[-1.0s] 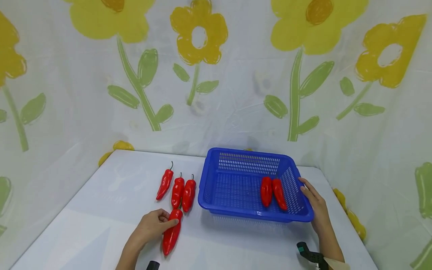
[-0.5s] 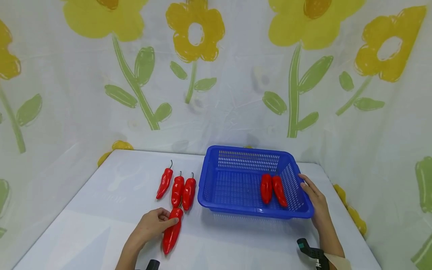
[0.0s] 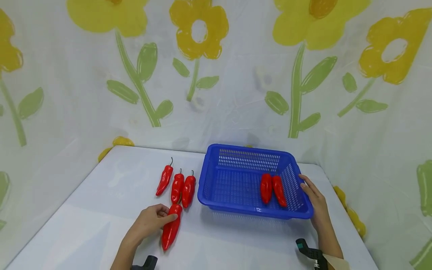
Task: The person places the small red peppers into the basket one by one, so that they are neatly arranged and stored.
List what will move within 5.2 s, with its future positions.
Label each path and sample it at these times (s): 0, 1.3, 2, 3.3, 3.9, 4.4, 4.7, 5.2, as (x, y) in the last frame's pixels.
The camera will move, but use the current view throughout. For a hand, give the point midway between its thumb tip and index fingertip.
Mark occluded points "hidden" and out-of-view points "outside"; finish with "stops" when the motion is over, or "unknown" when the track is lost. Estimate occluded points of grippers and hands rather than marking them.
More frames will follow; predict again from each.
red pepper: (171, 226) (180, 202) (202, 178) (241, 167) (249, 173) (251, 177) (253, 179) (253, 186)
left hand: (171, 218) (178, 192) (199, 169) (240, 161) (247, 167) (248, 170) (250, 172) (249, 176)

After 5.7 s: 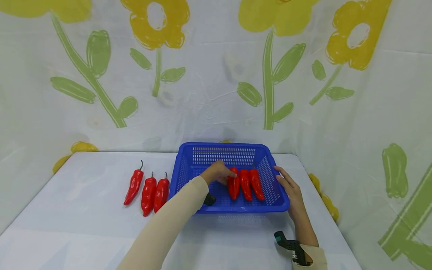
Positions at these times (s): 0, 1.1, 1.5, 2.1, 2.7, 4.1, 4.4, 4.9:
red pepper: (134, 187) (134, 187) (134, 187) (134, 187) (134, 187) (134, 187) (125, 188) (127, 184)
left hand: (229, 174) (223, 163) (208, 160) (177, 167) (154, 172) (127, 183) (128, 186) (131, 189)

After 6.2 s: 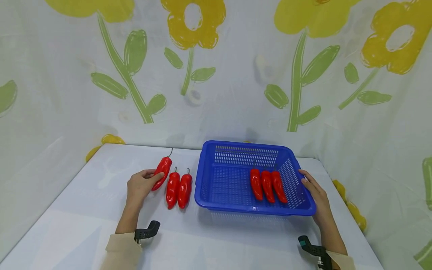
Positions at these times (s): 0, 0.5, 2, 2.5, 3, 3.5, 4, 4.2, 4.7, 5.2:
red pepper: (161, 173) (169, 170) (199, 162) (216, 160) (231, 158) (240, 162) (241, 171) (242, 174) (244, 178) (244, 181)
left hand: (156, 174) (162, 171) (193, 163) (210, 161) (225, 157) (235, 163) (236, 169) (238, 173) (241, 178) (241, 183)

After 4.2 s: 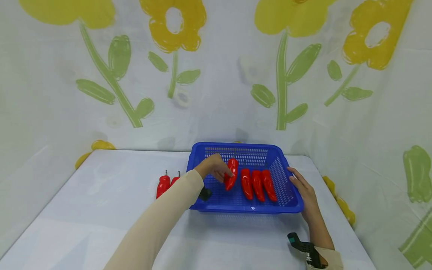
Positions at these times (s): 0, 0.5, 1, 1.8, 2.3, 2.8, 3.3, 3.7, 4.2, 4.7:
red pepper: (231, 174) (233, 178) (234, 181) stops
left hand: (228, 174) (230, 179) (231, 183) (232, 177) (227, 167) (211, 160) (186, 163) (170, 172) (159, 177) (155, 181)

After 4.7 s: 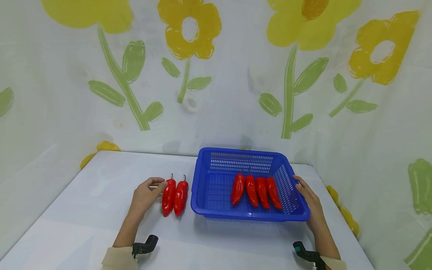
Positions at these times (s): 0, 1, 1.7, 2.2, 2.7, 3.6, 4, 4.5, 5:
red pepper: (169, 197) (169, 196) (168, 197) (168, 194) (167, 191) (178, 184) (188, 178) (203, 176) (214, 178)
left hand: (162, 184) (164, 194) (165, 195) (163, 191) (163, 187) (173, 179) (183, 174) (198, 171) (210, 174)

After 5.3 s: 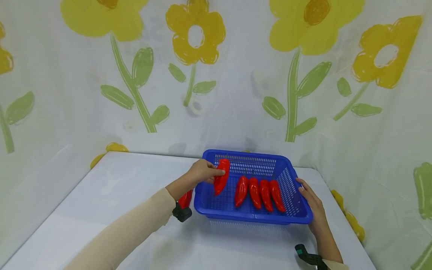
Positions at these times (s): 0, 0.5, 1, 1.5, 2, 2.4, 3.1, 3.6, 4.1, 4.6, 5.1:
red pepper: (221, 176) (228, 176) (231, 181) (229, 188) (232, 190) stops
left hand: (218, 174) (225, 175) (228, 177) (226, 186) (230, 188) (230, 189) (235, 179) (231, 170) (208, 168) (186, 176) (180, 180)

